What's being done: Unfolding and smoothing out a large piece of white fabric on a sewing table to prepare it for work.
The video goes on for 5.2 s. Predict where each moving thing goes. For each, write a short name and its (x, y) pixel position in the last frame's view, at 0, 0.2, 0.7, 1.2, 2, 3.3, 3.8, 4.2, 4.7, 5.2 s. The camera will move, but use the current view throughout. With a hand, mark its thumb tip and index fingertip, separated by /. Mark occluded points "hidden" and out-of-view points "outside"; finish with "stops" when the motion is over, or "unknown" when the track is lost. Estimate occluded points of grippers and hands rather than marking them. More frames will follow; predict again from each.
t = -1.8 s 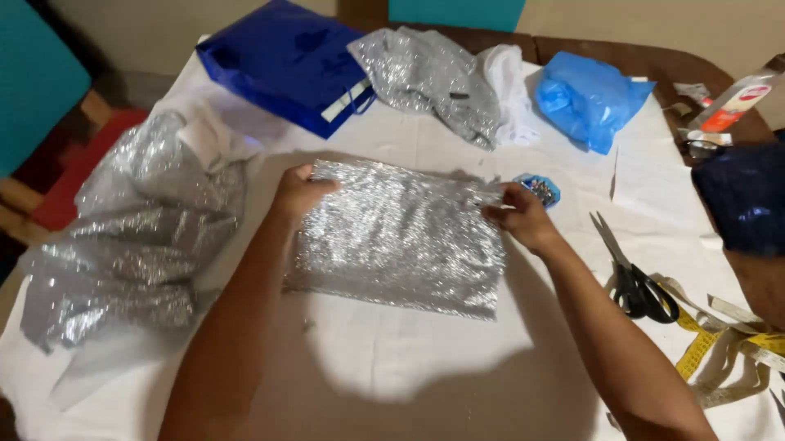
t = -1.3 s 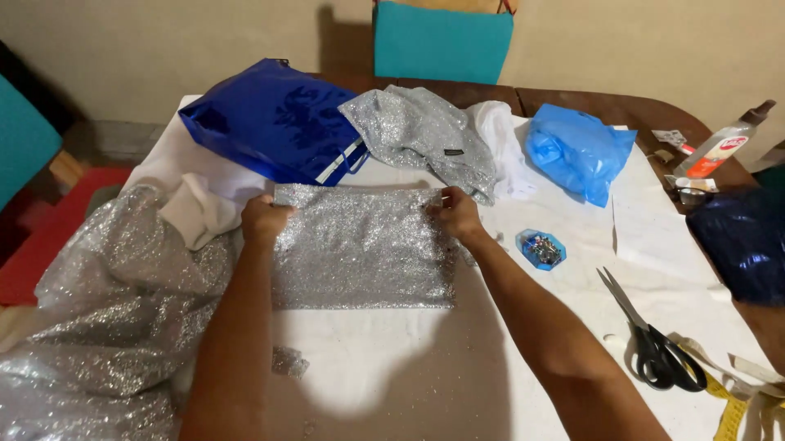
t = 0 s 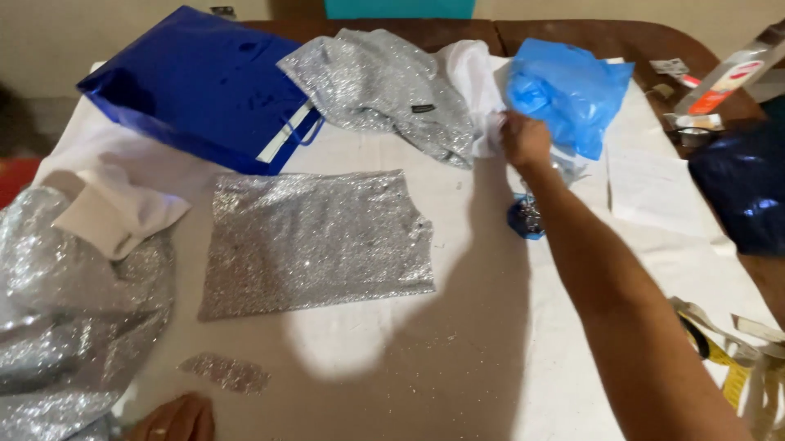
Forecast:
large white fabric: (497, 130) (528, 67) (678, 40) (557, 384) outside stops
clear tape band with pink label: hidden (486, 82) (635, 67) (543, 417) outside stops
blue pin dish: (526, 218) (526, 218) (526, 218) (526, 218) (526, 218) (526, 218) (553, 202) (573, 185) stops
black-handled scissors: (693, 333) (693, 333) (693, 333) (693, 333) (693, 333) (693, 333) (674, 295) (686, 261) stops
yellow measuring tape: (740, 367) (740, 367) (740, 367) (740, 367) (740, 367) (740, 367) outside (747, 395) (753, 393) (755, 294)
white plastic bag: (472, 83) (486, 86) (508, 119) (508, 119) (508, 119) (558, 127) (607, 158) stops
left hand: (214, 410)/(205, 402) (185, 416)/(187, 401) (163, 424)/(170, 405) (179, 439)/(166, 410) (270, 421)/(285, 417) (551, 186)/(537, 159) (553, 224)/(535, 193) (580, 237)/(584, 220) (605, 297)/(619, 294) (593, 266)/(625, 254)
right hand: (505, 124)/(500, 121) (572, 56)/(557, 53) outside (644, 336)/(602, 293) outside outside (659, 350)/(671, 313) (719, 302)/(712, 266) outside (760, 301)/(754, 273)

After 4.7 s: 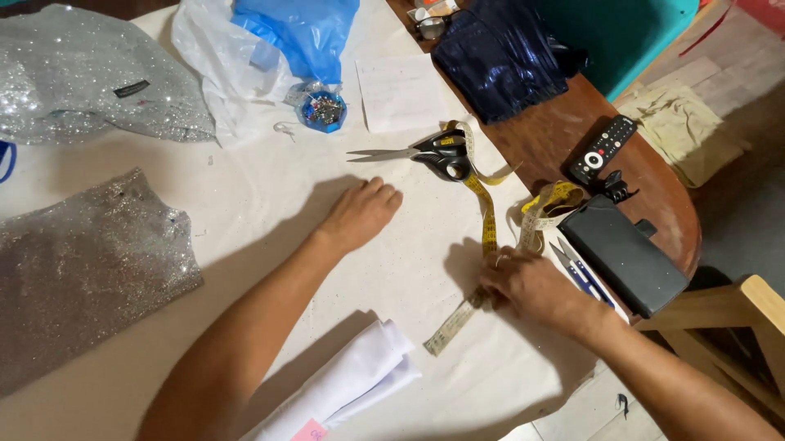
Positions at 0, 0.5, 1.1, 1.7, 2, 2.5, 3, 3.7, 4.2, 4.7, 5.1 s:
large white fabric: (323, 399) (323, 399) (328, 393) (336, 381) (339, 380) (340, 385) (346, 424) (356, 436) outside outside outside
clear tape band with pink label: (309, 431) (309, 431) (315, 427) (324, 423) (332, 419) (326, 428) (329, 430) (334, 433) outside outside outside
yellow measuring tape: (503, 239) (482, 152) (501, 183) stops
blue thread snips: (584, 277) (584, 277) (584, 277) (584, 277) (589, 273) (588, 266) outside outside outside outside outside
left hand: (387, 207)/(397, 199) (365, 184)/(388, 161) outside/(246, 439) outside/(265, 416) outside/(273, 412) outside/(269, 416) outside outside outside outside outside
right hand: (488, 301)/(491, 290) (488, 160)/(480, 138) (399, 401)/(387, 391) (500, 342)/(480, 328) (592, 293)/(595, 269) (608, 285)/(605, 268) outside outside outside outside outside

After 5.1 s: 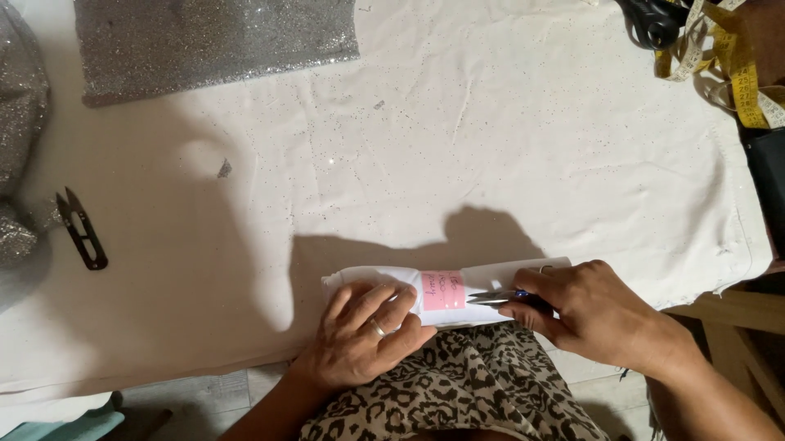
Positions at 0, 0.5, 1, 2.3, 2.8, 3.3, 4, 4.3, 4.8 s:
large white fabric: (444, 294) (444, 259) (443, 257) (445, 261) (444, 261) (446, 261) (447, 188) stops
clear tape band with pink label: (443, 290) (437, 239) (438, 239) (437, 244) hidden hidden (431, 202) stops
blue thread snips: (509, 298) (501, 284) (499, 261) (508, 274) (509, 271) (511, 275) (520, 234) (507, 218) (492, 201)
left hand: (439, 324)/(405, 320) (422, 279)/(410, 237) (429, 277)/(424, 238) (436, 272)/(428, 273) (463, 294)/(456, 245) (464, 296)/(456, 245) (408, 205)/(409, 171) (406, 214)/(411, 164) (404, 216)/(411, 165)
right hand: (509, 312)/(506, 298) (503, 301)/(501, 279) (496, 278)/(498, 262) (498, 284)/(518, 289) (501, 288)/(503, 277) (495, 292)/(504, 289) (512, 249)/(520, 254) (499, 232)/(511, 235) (491, 211)/(505, 207)

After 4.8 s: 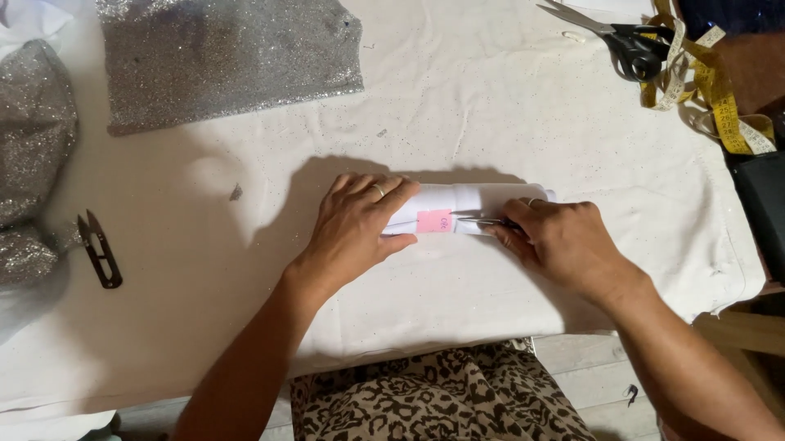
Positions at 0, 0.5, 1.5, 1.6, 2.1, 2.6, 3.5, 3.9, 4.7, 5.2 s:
large white fabric: (446, 208) (441, 207) (438, 205) (437, 205) (438, 205) (437, 205) (437, 206) (436, 207) (429, 209) (424, 214)
blue thread snips: (493, 222) (492, 217) (491, 215) (490, 215) (490, 214) (475, 217) (473, 217) (463, 217) (424, 220) (421, 216)
right hand: (493, 231)/(506, 227) (490, 224)/(506, 218) (489, 223)/(499, 212) (489, 222)/(500, 213) (488, 222)/(498, 212) (477, 216)/(491, 229) (477, 213)/(497, 230) (469, 214)/(490, 228) (433, 220)/(466, 226) (432, 208)/(454, 221)

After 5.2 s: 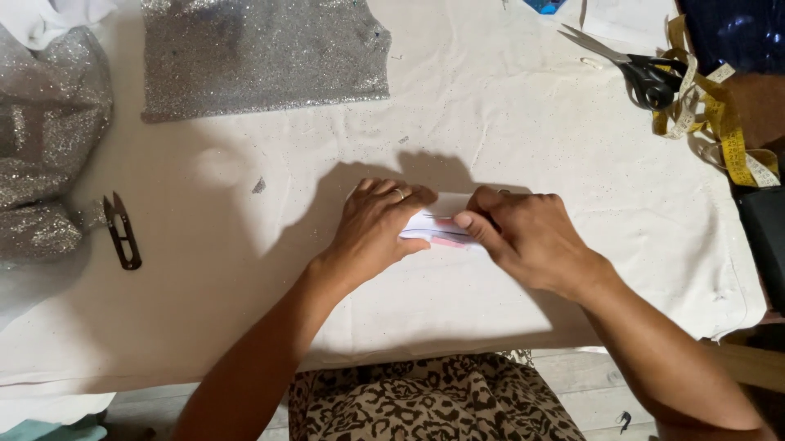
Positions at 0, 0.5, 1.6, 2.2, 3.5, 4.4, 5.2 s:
large white fabric: (444, 220) (462, 223) (461, 219) (458, 229) (456, 266) (453, 293) (453, 293)
clear tape band with pink label: (446, 240) (446, 240) (462, 182) (463, 170) (448, 209) (765, 104) (711, 199)
blue thread snips: (449, 220) (639, 187) (656, 199) stops
left hand: (427, 244)/(429, 204) (444, 255)/(435, 191) (440, 175)/(441, 187) (453, 167)/(461, 158) (429, 294)/(435, 294) (477, 353)/(480, 323) (498, 349)/(490, 249)
right hand: (459, 214)/(476, 229) (634, 200)/(650, 186) (457, 243)/(463, 224) (467, 193)/(477, 147) (484, 200)/(465, 196) outside (761, 270)/(737, 268)

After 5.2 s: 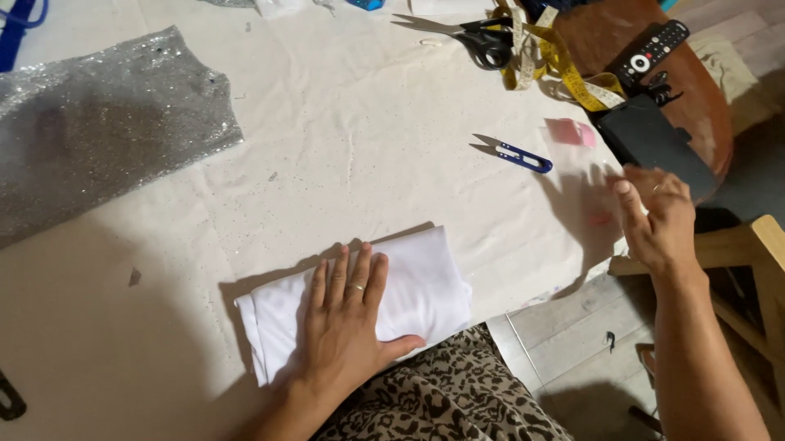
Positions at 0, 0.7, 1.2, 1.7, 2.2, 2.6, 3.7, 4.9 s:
large white fabric: (356, 306) (356, 306) (364, 229) (330, 191) (331, 157) (335, 158) (352, 231) (310, 228)
left hand: (425, 345)/(380, 255) (280, 419)/(219, 349) (220, 202)/(236, 210) (260, 239)/(265, 198) (249, 110)/(217, 59) (273, 191)/(290, 167) (293, 341)/(279, 346) (244, 353)/(244, 336)
right hand: (622, 186)/(611, 188) (477, 360)/(444, 249) (429, 165)/(422, 153) (407, 210)/(393, 182) (434, 38)/(423, 35) (408, 157)/(392, 145) (314, 104)/(330, 92) (330, 328)/(325, 308)

